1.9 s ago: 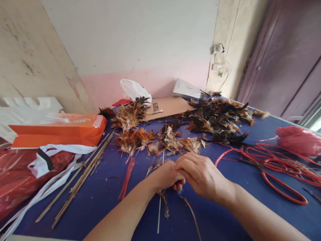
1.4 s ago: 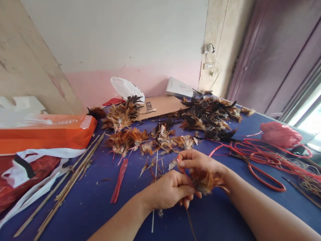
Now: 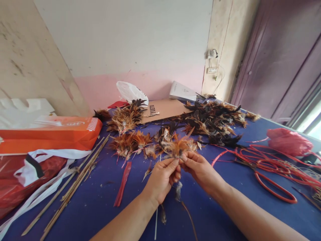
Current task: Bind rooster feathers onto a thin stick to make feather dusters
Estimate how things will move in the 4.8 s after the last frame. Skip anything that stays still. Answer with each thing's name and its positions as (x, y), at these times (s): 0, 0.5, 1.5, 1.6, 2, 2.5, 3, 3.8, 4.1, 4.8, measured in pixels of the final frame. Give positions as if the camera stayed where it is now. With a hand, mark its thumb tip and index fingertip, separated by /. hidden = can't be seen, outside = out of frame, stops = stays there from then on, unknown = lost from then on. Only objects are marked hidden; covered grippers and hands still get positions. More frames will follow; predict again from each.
small tied bundle of brown feathers: (181, 147) (181, 149) (174, 175) (174, 175) (173, 178) (173, 179) (174, 177) (175, 177) (176, 178) (173, 179)
left hand: (178, 161)/(182, 164) (179, 166)/(179, 168) (175, 160)/(178, 161) (174, 160)/(176, 161) (179, 166)/(180, 168) (180, 168)/(177, 171) (179, 165)/(177, 168) (178, 167)/(176, 168) (179, 168)/(177, 169) (182, 171)/(178, 168)
right hand: (183, 156)/(183, 161) (182, 167)/(177, 168) (182, 162)/(182, 164) (182, 162)/(182, 165) (180, 163)/(180, 167) (179, 161)/(177, 162) (179, 164)/(180, 168) (180, 162)/(181, 167) (179, 165)/(182, 170) (181, 166)/(176, 165)

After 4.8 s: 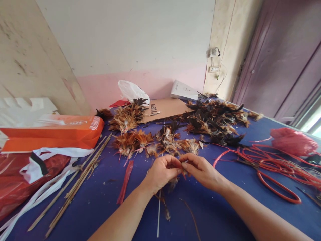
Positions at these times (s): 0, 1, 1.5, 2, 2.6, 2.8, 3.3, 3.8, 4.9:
small tied bundle of brown feathers: (176, 177) (178, 174) (179, 174) (182, 166) (179, 160) (178, 161) (159, 138) hidden (147, 150)
left hand: (185, 170)/(181, 167) (176, 167)/(182, 168) (175, 167)/(181, 167) (177, 167)/(181, 169) (177, 158)/(179, 163) (180, 164)/(177, 162) (158, 147)/(155, 145) unknown
right hand: (183, 165)/(179, 164) (182, 168)/(180, 169) (182, 167)/(178, 164) (192, 161)/(190, 163) (190, 161)/(188, 164) (188, 163)/(185, 165) (191, 157)/(189, 159) (194, 154)/(192, 155) (194, 152)/(194, 155)

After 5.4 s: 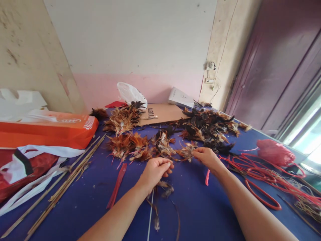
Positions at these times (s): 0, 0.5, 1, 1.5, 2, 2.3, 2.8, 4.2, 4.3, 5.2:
bunch of loose orange-brown feathers: (187, 152) (188, 154) (186, 151) (185, 147) (177, 160) (175, 161) (176, 161) (173, 152) stops
left hand: (172, 164)/(174, 164) (180, 164)/(183, 161) (180, 166)/(187, 169) (178, 164)/(185, 162) (172, 160)/(172, 157) (172, 159)/(172, 158) (172, 159)/(171, 158) (173, 157)/(175, 158) stops
right hand: (192, 153)/(193, 156) (190, 152)/(193, 157) (191, 148)/(192, 149) (191, 147)/(191, 149) (186, 160)/(186, 161) (183, 166)/(185, 165) (184, 168)/(186, 167) (176, 159)/(178, 160) (177, 159)/(177, 161) (178, 155)/(175, 154)

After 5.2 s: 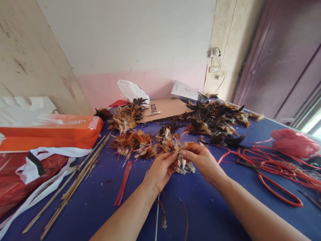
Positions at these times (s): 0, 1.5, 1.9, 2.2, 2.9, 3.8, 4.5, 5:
bunch of loose orange-brown feathers: (177, 149) (180, 155) (176, 154) (176, 154) (180, 152) (182, 152) (190, 147) (190, 146)
left hand: (178, 154)/(179, 154) (175, 154)/(176, 154) (179, 156)/(179, 159) (173, 151)/(173, 152) (180, 159)/(181, 160) (181, 156)/(186, 163) (179, 154)/(181, 160) (176, 152)/(182, 158)
right hand: (182, 152)/(179, 150) (186, 157)/(185, 159) (180, 162)/(179, 164) (182, 159)/(182, 161) (180, 159)/(183, 163) (182, 161)/(187, 166) (188, 150)/(193, 153) (186, 152)/(188, 155)

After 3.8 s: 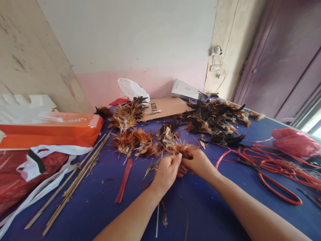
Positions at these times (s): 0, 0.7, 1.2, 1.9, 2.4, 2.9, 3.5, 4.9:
bunch of loose orange-brown feathers: (183, 150) (191, 145) (190, 144) (184, 150) (188, 148) (192, 147) (194, 145) (188, 151)
left hand: (182, 154)/(187, 161) (180, 152)/(182, 158) (176, 151)/(182, 156) (181, 155)/(179, 157) (175, 149)/(178, 153) (185, 160)/(182, 163) (177, 155)/(178, 151) (189, 165)/(189, 170)
right hand: (182, 159)/(187, 164) (189, 148)/(194, 151) (186, 150)/(188, 154) (182, 160)/(182, 161) (184, 155)/(188, 159) (186, 151)/(191, 154) (188, 151)/(190, 152) (183, 159)/(182, 162)

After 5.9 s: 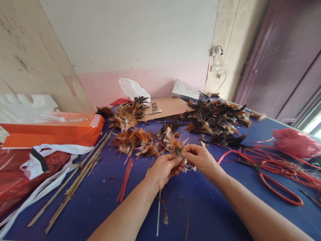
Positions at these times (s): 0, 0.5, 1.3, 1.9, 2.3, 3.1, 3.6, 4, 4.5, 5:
bunch of loose orange-brown feathers: (177, 147) (186, 151) (177, 150) (173, 147) (176, 149) (184, 149) (174, 147) (170, 146) (167, 143) (167, 143)
left hand: (184, 158)/(184, 161) (190, 166)/(192, 168) (185, 159)/(186, 160) (181, 157)/(182, 156) (183, 158)/(184, 159) (187, 159)/(190, 162) (182, 154)/(185, 155) (179, 155)/(179, 156) (173, 150)/(175, 150) (173, 152)/(175, 150)
right hand: (182, 153)/(185, 156) (183, 159)/(185, 162) (182, 154)/(181, 155) (181, 162)/(182, 157) (181, 161)/(186, 160) (183, 156)/(185, 162) (180, 158)/(179, 152) (181, 160)/(177, 151) (202, 146)/(202, 149) (203, 148)/(199, 146)

